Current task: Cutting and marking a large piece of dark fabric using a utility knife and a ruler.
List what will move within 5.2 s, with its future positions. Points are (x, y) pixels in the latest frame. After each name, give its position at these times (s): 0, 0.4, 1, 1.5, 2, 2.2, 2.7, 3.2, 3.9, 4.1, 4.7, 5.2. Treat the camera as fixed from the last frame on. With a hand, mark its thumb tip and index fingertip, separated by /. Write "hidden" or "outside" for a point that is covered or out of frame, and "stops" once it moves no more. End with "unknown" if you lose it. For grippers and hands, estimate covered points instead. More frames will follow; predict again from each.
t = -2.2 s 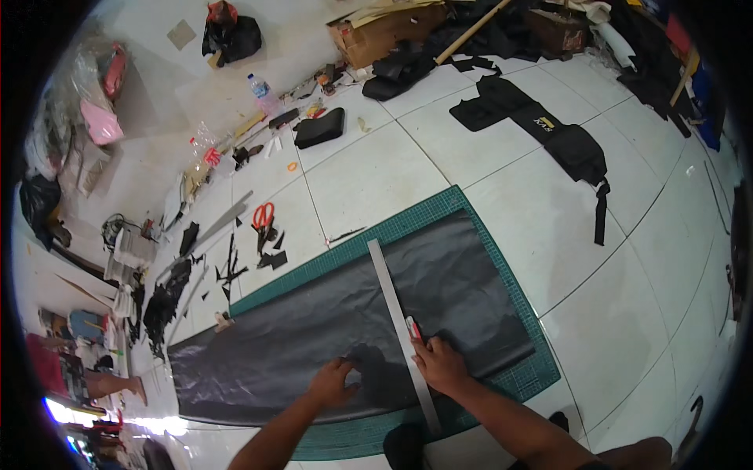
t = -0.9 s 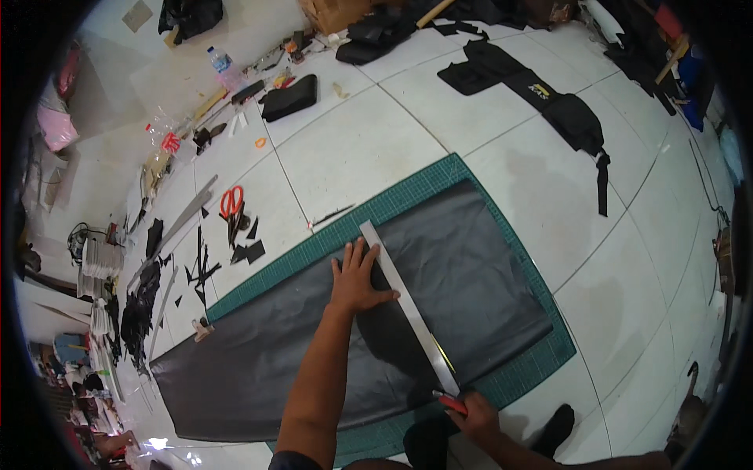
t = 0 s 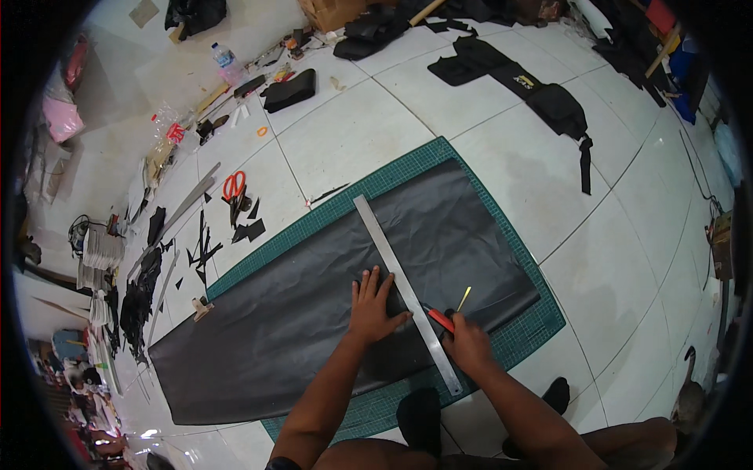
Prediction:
red utility knife: (442, 320) (457, 291) (579, 273) (425, 308) (433, 309) (430, 310) (437, 310) (438, 318) (439, 313) (447, 314) (459, 307) (462, 369)
thin yellow marking pen: (462, 301) (463, 295) (524, 289) (572, 282) stops
left hand: (408, 314)/(391, 273) (410, 314)/(390, 271) (411, 312)/(390, 273) (407, 301)/(433, 298) (412, 293)/(439, 291) (412, 296)/(440, 295) (424, 306)/(448, 303) (426, 312)/(446, 309) (430, 311)/(448, 307) (436, 310)/(454, 306) (442, 304)/(458, 303) (387, 260)/(363, 212)
right hand: (448, 334)/(455, 319) (456, 316)/(468, 297) (565, 288)/(575, 280) (436, 327)/(445, 317) (444, 342)/(438, 327) (438, 347)/(438, 330) (443, 333)/(438, 316) (443, 335)/(439, 320) (443, 333)/(453, 321) (448, 328)/(460, 320) (454, 319)/(467, 320) (452, 376)/(469, 376)

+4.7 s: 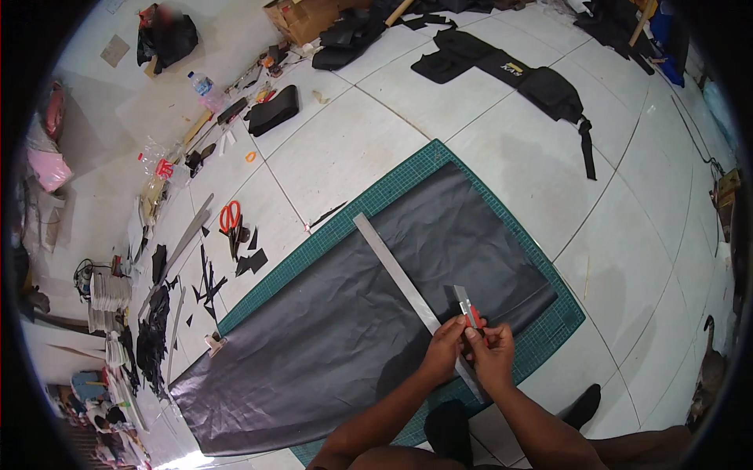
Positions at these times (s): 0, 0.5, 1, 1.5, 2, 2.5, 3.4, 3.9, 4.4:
red utility knife: (473, 318) (483, 377) (488, 370) (491, 369) (488, 371) (487, 372) (490, 363) (490, 362) (483, 307)
left hand: (455, 318)/(471, 313) (393, 278)/(362, 232) stops
right hand: (469, 332)/(483, 331) (473, 385)/(490, 382) (473, 379)/(490, 377) (475, 381)/(489, 375) (472, 381)/(490, 377) (472, 380)/(491, 376) (474, 378)/(495, 372) (473, 375)/(495, 369) (475, 327)/(483, 313)

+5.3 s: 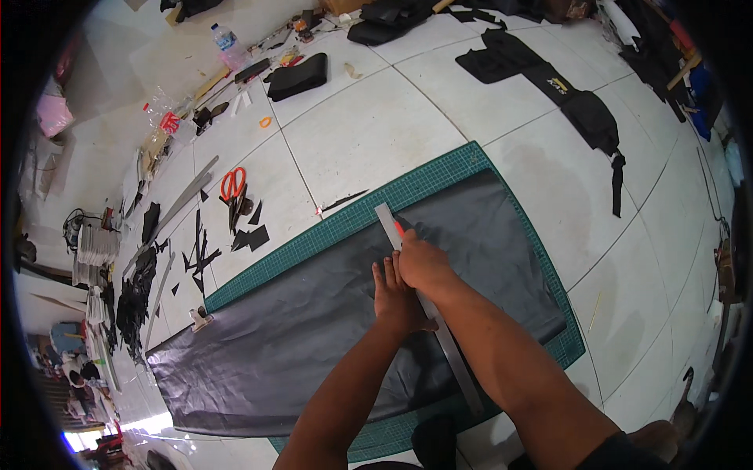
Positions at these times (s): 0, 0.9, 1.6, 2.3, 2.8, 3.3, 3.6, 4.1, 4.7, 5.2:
red utility knife: (402, 234) (479, 392) (456, 304) (401, 230) (438, 301) (486, 407) (528, 337) (532, 245) (534, 240) (553, 237)
right hand: (401, 250)/(411, 245) (481, 416)/(489, 404) (457, 330)/(467, 317) (399, 249)/(412, 241) (444, 324)/(450, 311) (491, 429)/(498, 421) (521, 367)/(532, 358) (517, 263)/(536, 260) (519, 260)/(534, 257) (541, 253)/(553, 249)

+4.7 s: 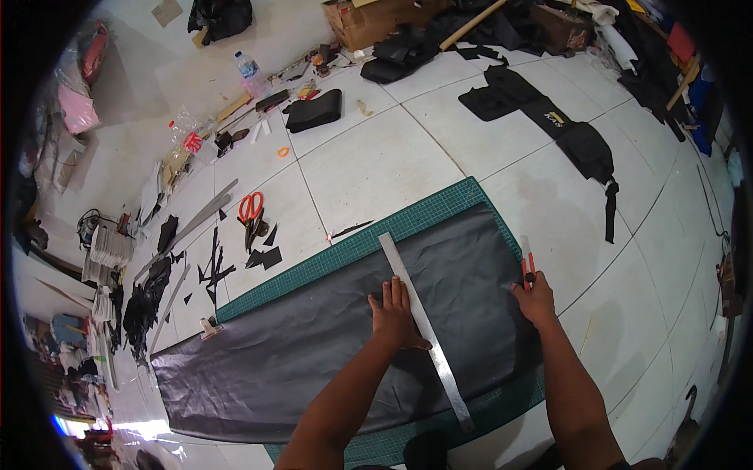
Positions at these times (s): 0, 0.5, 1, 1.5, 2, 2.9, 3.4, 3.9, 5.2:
long metal ruler: (427, 330) (427, 330) (427, 330) (429, 325) (399, 340) (412, 339) (412, 339) (494, 282) (390, 363)
red utility knife: (528, 267) (548, 263) (593, 201) (486, 371) (455, 375) (435, 330) (508, 278) (516, 307) (611, 334)
large dark fabric sheet: (347, 338) (347, 338) (347, 338) (347, 338) (347, 338) (296, 356) (344, 337) (368, 328) (368, 328)
small dark rectangular fabric piece: hidden (495, 288) (559, 230) stops
right hand: (514, 286)/(529, 283) (536, 279)/(547, 275) (591, 216)/(598, 210) (468, 387)/(485, 382) (446, 389)/(459, 384) (436, 349)/(444, 339) (507, 299)/(514, 291) (512, 318)/(523, 308) (581, 338)/(591, 329)

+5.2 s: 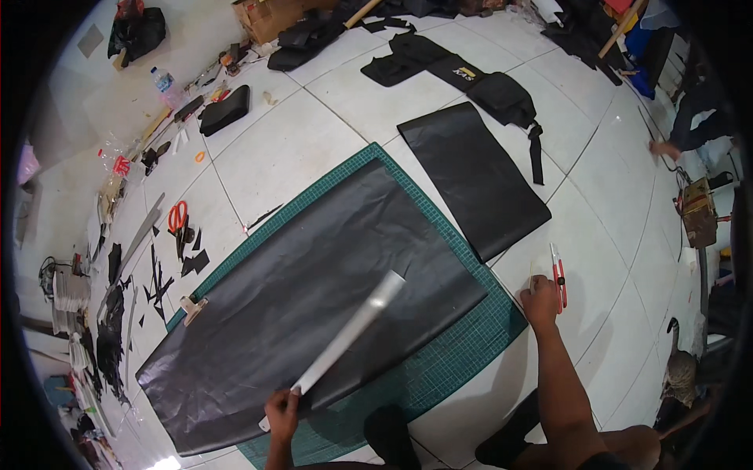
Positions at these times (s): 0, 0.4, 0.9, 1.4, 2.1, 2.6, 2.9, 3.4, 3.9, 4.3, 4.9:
long metal ruler: (339, 345) (383, 350) (386, 350) (393, 349) (392, 352) (370, 326) (299, 251) (302, 236) (308, 236) stops
left hand: (296, 389)/(289, 387) (340, 380)/(325, 379) (346, 378)/(331, 376) (349, 376)/(333, 377) (353, 376)/(338, 377) (325, 357)/(311, 352) (260, 282)/(249, 282) (265, 262)/(255, 262) (270, 261)/(260, 259) stops
right hand: (527, 287)/(536, 276) (520, 282)/(521, 283) (471, 287)/(480, 283) (476, 284)/(482, 282) (479, 282)/(485, 282) (488, 275)/(494, 273) (444, 234)/(450, 231) (392, 175)/(399, 172) (389, 174)/(396, 174) (393, 172)/(401, 172) (394, 170)/(402, 170)

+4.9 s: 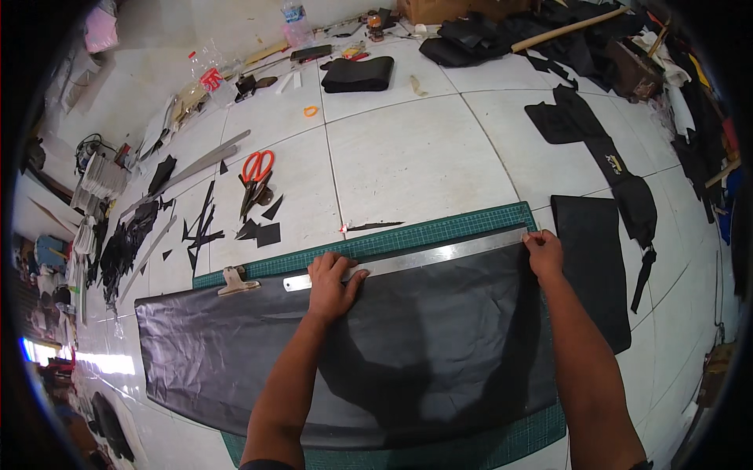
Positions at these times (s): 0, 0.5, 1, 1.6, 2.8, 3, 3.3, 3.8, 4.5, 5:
long metal ruler: (409, 260) (410, 260) (412, 260) (412, 259) (408, 256) (412, 257) (410, 258) (411, 259) (414, 253) (410, 325)
thin yellow marking pen: hidden hidden hidden hidden (469, 291) (448, 272) (440, 268) (438, 270) (530, 342) (518, 345)
left hand: (364, 274)/(354, 266) (361, 274)/(351, 266) (360, 276)/(349, 267) (362, 274)/(351, 266) (365, 270)/(354, 261) (367, 271)/(357, 262) (367, 272)/(357, 263) (366, 273)/(354, 264) (366, 287)/(357, 281) (417, 372)/(413, 363)
right hand: (524, 234)/(528, 237) (523, 235)/(528, 238) (523, 236)/(527, 240) (525, 235)/(528, 238) (463, 294)/(458, 293) (438, 274)/(440, 269) (433, 270)/(436, 269) (431, 272)/(435, 271) (528, 361)/(536, 350) (583, 371)/(600, 361)

